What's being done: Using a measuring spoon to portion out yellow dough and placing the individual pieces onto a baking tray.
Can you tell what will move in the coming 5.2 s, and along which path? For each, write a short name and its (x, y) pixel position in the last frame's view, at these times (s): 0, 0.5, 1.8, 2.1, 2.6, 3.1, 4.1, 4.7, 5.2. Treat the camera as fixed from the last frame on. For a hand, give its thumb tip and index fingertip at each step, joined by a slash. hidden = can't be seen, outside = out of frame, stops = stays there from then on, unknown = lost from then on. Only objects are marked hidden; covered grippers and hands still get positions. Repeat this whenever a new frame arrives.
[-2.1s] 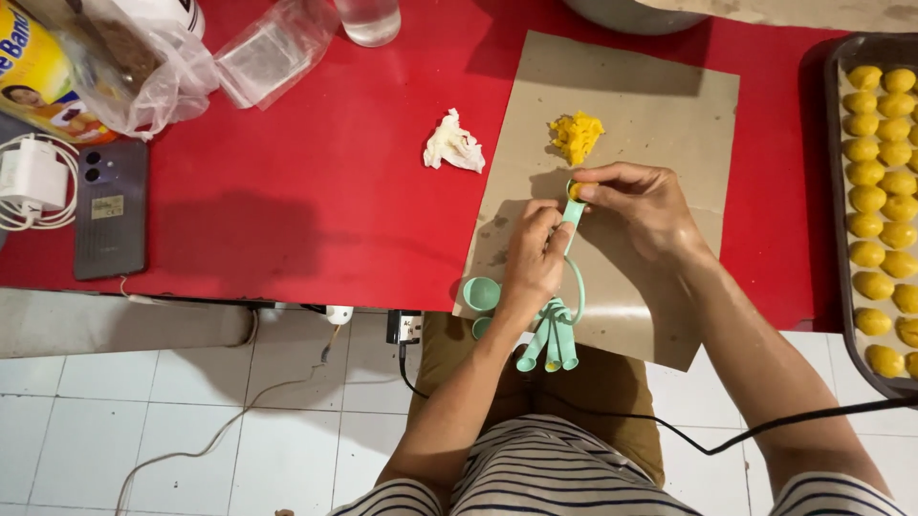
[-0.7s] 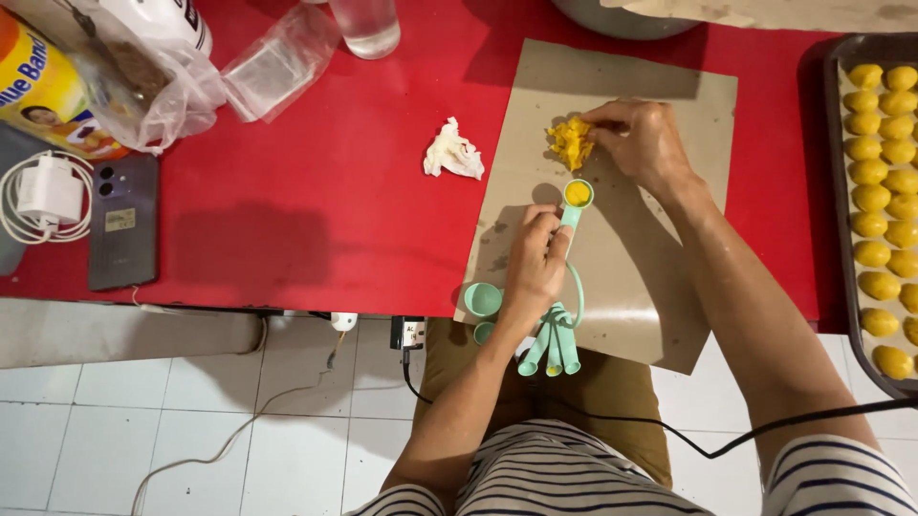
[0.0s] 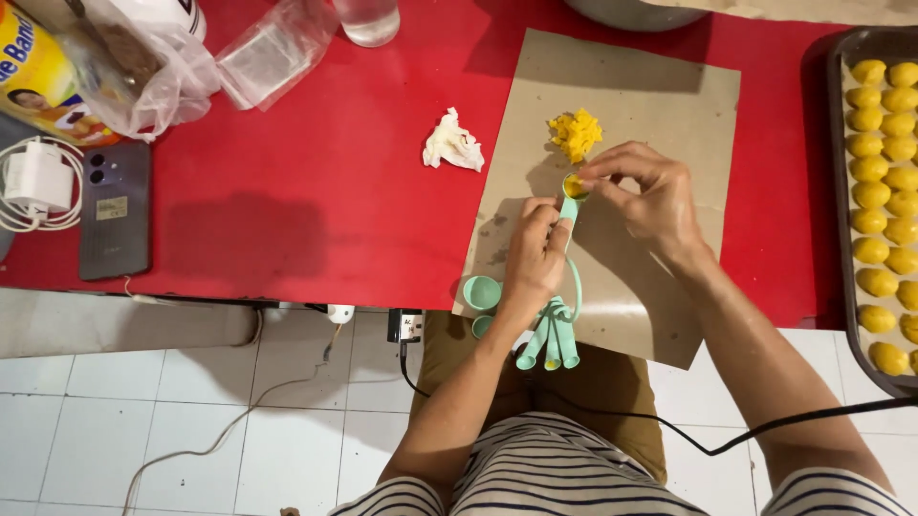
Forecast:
right hand: (581, 184)/(582, 171) (572, 185)/(567, 169) (600, 174)/(576, 161) (576, 179)/(565, 160) (566, 170)/(555, 171) (585, 180)/(562, 163) (577, 189)/(563, 171) stops

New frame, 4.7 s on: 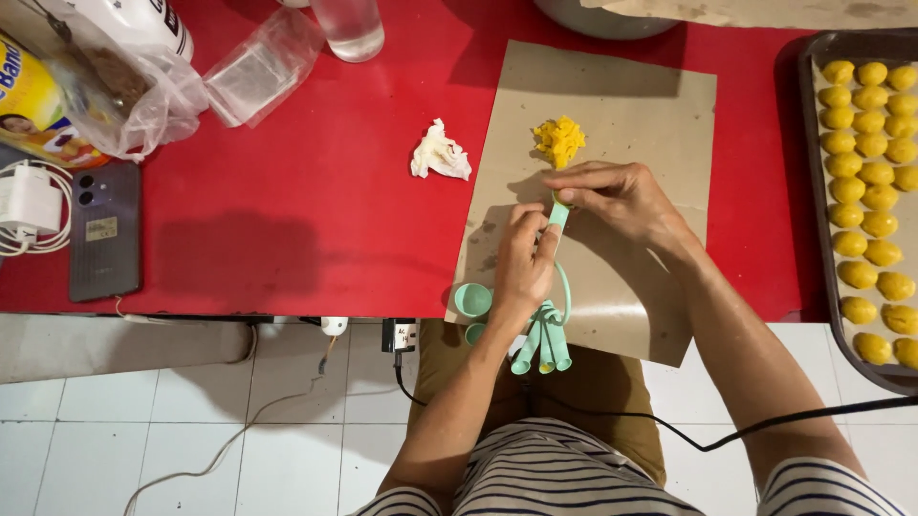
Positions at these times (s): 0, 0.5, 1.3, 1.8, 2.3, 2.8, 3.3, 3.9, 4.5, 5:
yellow dough piece: (562, 196) (566, 187) (751, 171) (873, 161) outside (915, 203) hidden hidden hidden hidden
right hand: (560, 196)/(547, 180) (559, 194)/(548, 175) (564, 205)/(546, 192) (865, 161)/(859, 143) outside (905, 208)/outside (896, 182)/(916, 163) (569, 163)/(559, 123) (579, 151)/(570, 131) (592, 154)/(581, 128)

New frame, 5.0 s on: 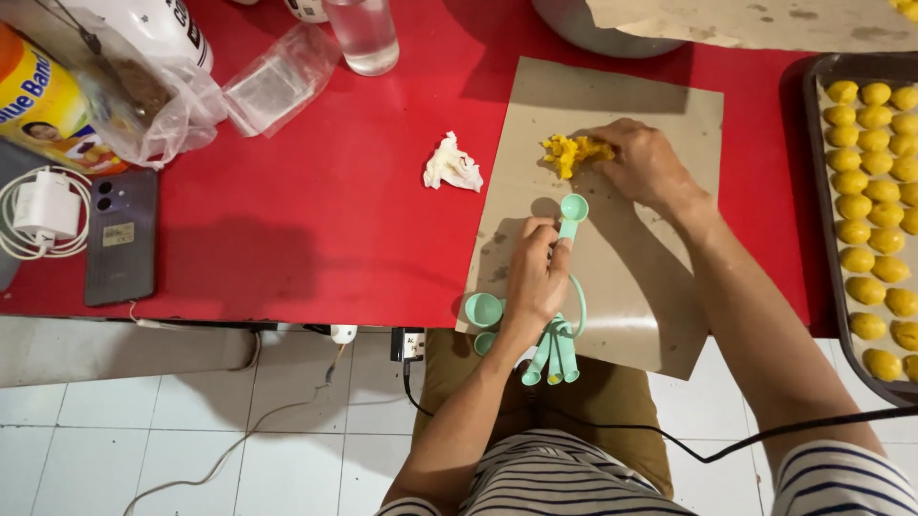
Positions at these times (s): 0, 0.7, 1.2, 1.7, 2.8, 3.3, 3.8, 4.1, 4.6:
yellow dough piece: (597, 149) hidden hidden hidden (611, 165) (578, 207) stops
right hand: (603, 161)/(591, 135) (595, 157)/(588, 143) (601, 160)/(592, 147) (597, 163)/(593, 142) (613, 161)/(607, 142) (580, 214)/(576, 185) (570, 213)/(566, 195) (567, 216)/(562, 202) (585, 202)/(576, 187)

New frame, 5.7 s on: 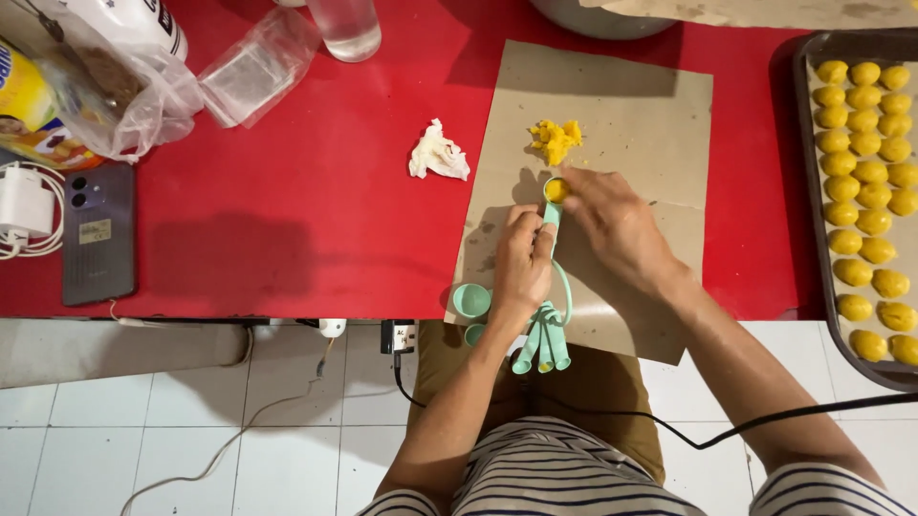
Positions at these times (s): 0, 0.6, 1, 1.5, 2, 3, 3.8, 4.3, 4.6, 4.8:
yellow dough piece: (555, 189) (558, 198) (562, 187) (563, 185) (564, 193) (569, 191) outside (917, 232) (908, 228) (902, 226)
right hand: (568, 197)/(563, 166) (549, 184)/(539, 177) (541, 204)/(534, 174) (556, 187)/(537, 175) (565, 176)/(539, 172) (562, 203)/(551, 183) outside (917, 239)/outside (911, 176)/outside (719, 156)/(728, 122)

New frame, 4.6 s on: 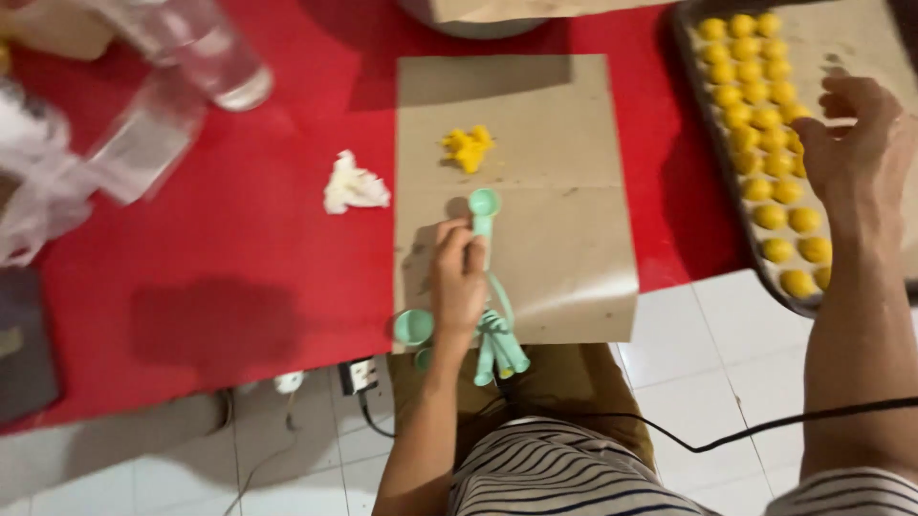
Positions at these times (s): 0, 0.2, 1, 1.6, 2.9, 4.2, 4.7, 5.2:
yellow dough piece: hidden hidden (486, 139) (489, 161) hidden hidden (469, 201) (469, 200)
right hand: (796, 118)/(829, 80) (617, 134)/(616, 102) (489, 146)/(473, 134) (482, 177)/(478, 149) (511, 138)/(496, 133) (534, 186)/(520, 182) (479, 205)/(445, 183) (467, 205)/(456, 189)

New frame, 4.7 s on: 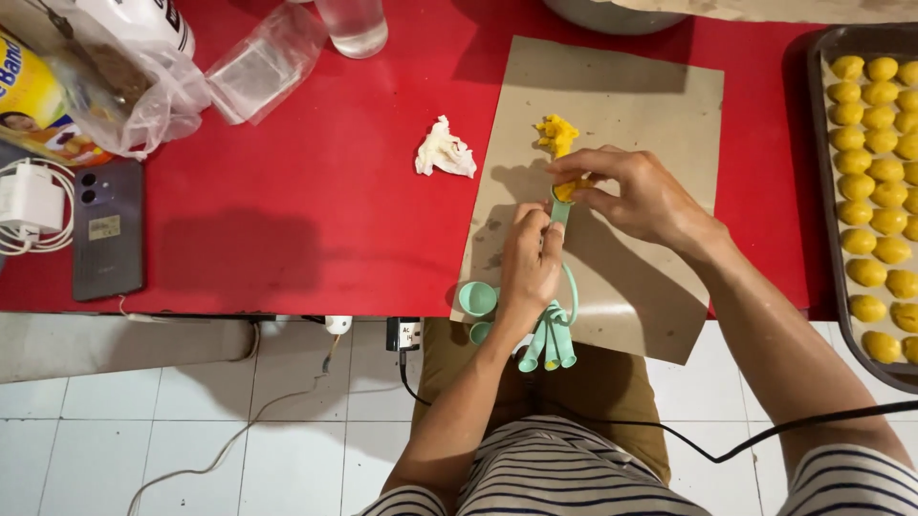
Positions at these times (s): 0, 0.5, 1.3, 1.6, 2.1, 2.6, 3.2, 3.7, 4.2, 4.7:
right hand: (576, 195)/(549, 166) (560, 193)/(553, 176) (567, 195)/(558, 157) (558, 182)/(548, 171) (554, 192)/(542, 170) (557, 180)/(547, 173) (566, 187)/(549, 168) (566, 184)/(547, 174) (557, 193)/(547, 179) (557, 191)/(547, 168)

